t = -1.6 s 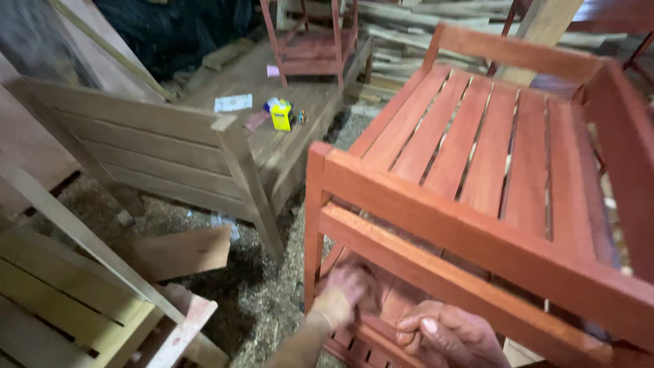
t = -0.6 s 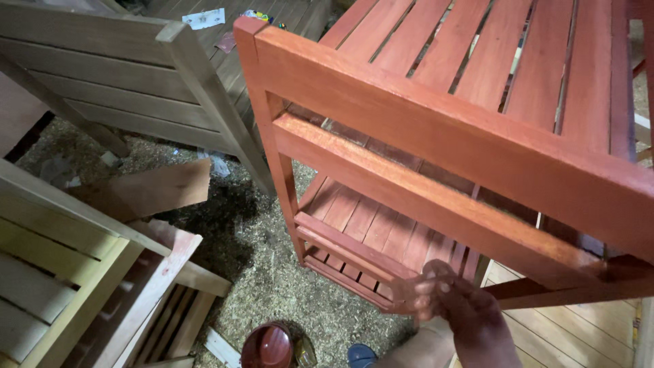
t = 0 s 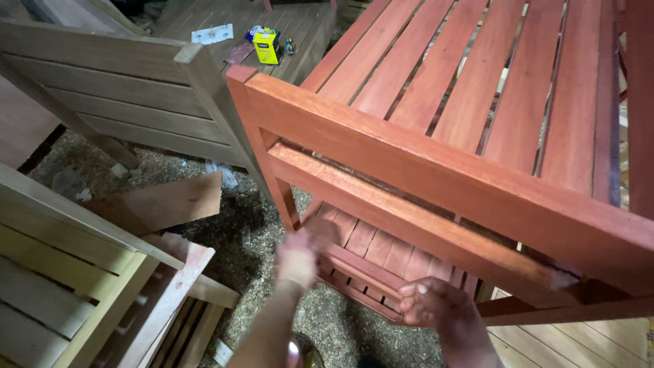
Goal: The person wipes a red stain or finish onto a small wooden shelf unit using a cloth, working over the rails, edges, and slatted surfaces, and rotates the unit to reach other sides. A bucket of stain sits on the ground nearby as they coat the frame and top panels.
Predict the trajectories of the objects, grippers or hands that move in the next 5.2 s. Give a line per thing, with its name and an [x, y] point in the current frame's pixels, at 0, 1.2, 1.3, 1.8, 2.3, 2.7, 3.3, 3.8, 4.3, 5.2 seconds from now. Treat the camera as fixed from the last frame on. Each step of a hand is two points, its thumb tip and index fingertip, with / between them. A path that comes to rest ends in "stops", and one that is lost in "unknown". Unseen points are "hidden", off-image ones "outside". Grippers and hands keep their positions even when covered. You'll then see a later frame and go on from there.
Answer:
red wooden slatted shelf unit: [429, 174] [429, 174] [429, 174] [429, 174] [429, 174] [489, 142] [616, 179] [648, 197] [615, 184] [643, 157]
brown stained cloth: [319, 237] [541, 327] [547, 339] [456, 272] [272, 130] [322, 112] [651, 193] outside outside [519, 214]
left hand: [316, 257]/[325, 244] [459, 304]/[469, 292] [454, 295]/[465, 282] [432, 239]/[439, 221] [233, 112]/[215, 89] [304, 57]/[317, 69] outside outside outside [528, 144]/[530, 145]
right hand: [420, 290]/[405, 295] [472, 274]/[447, 280] [470, 268]/[448, 275] [488, 235]/[459, 241] [413, 214]/[391, 222] [416, 206]/[393, 216] outside outside outside outside

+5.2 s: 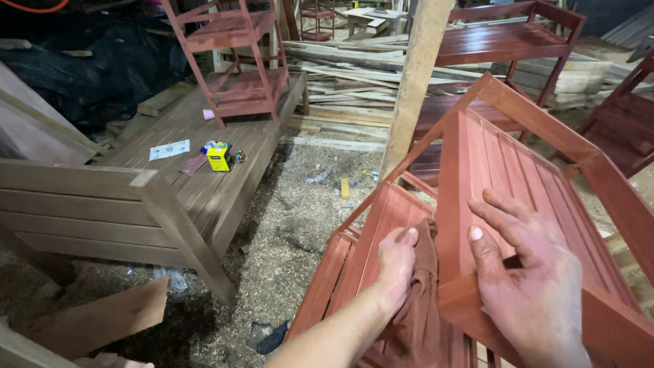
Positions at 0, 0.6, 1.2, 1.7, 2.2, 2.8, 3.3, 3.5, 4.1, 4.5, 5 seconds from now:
red wooden slatted shelf unit: [470, 235] [496, 274] stops
brown stained cloth: [421, 286] [416, 233] [430, 244] [484, 231] [494, 184] [481, 177] [524, 311] [536, 357] [547, 289] [542, 207] [533, 186]
left hand: [413, 230]/[417, 230] [401, 189]/[404, 191] [431, 207]/[438, 204] [507, 256]/[501, 218] [491, 185]/[500, 173] [528, 203]/[533, 198] outside outside [568, 283]/[579, 298] [560, 213]/[569, 209] [539, 202]/[563, 194]
right hand: [474, 232]/[475, 202] [413, 245]/[437, 210] [418, 230]/[448, 206] [459, 265]/[492, 242] [441, 237]/[467, 232] [425, 254]/[450, 249] [448, 310]/[477, 310] [482, 344]/[501, 347] [490, 296]/[509, 301] [472, 250]/[487, 261] [479, 272]/[497, 284]

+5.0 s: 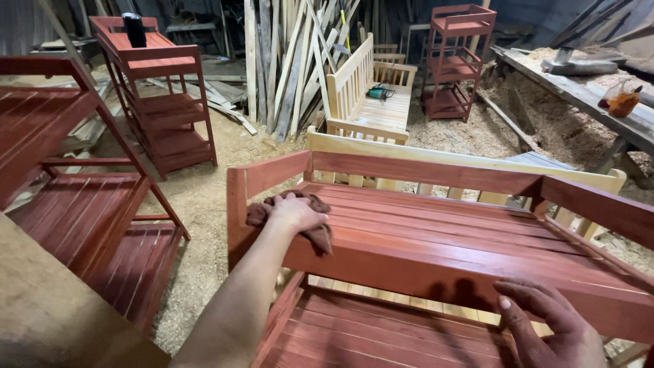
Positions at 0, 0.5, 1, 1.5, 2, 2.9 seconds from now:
brown stained cloth: [296, 217] [397, 237] [558, 257] [402, 223] [298, 208] [543, 252]
left hand: [328, 219]/[308, 199] [449, 241]/[412, 214] [592, 272]/[582, 259] [398, 222]/[398, 222] [326, 208]/[319, 198] [589, 269]/[589, 267]
right hand: [500, 298]/[501, 285] [579, 316]/[577, 303] [615, 314]/[610, 295] [521, 286]/[519, 271] [494, 264]/[496, 255] [606, 281]/[598, 267]

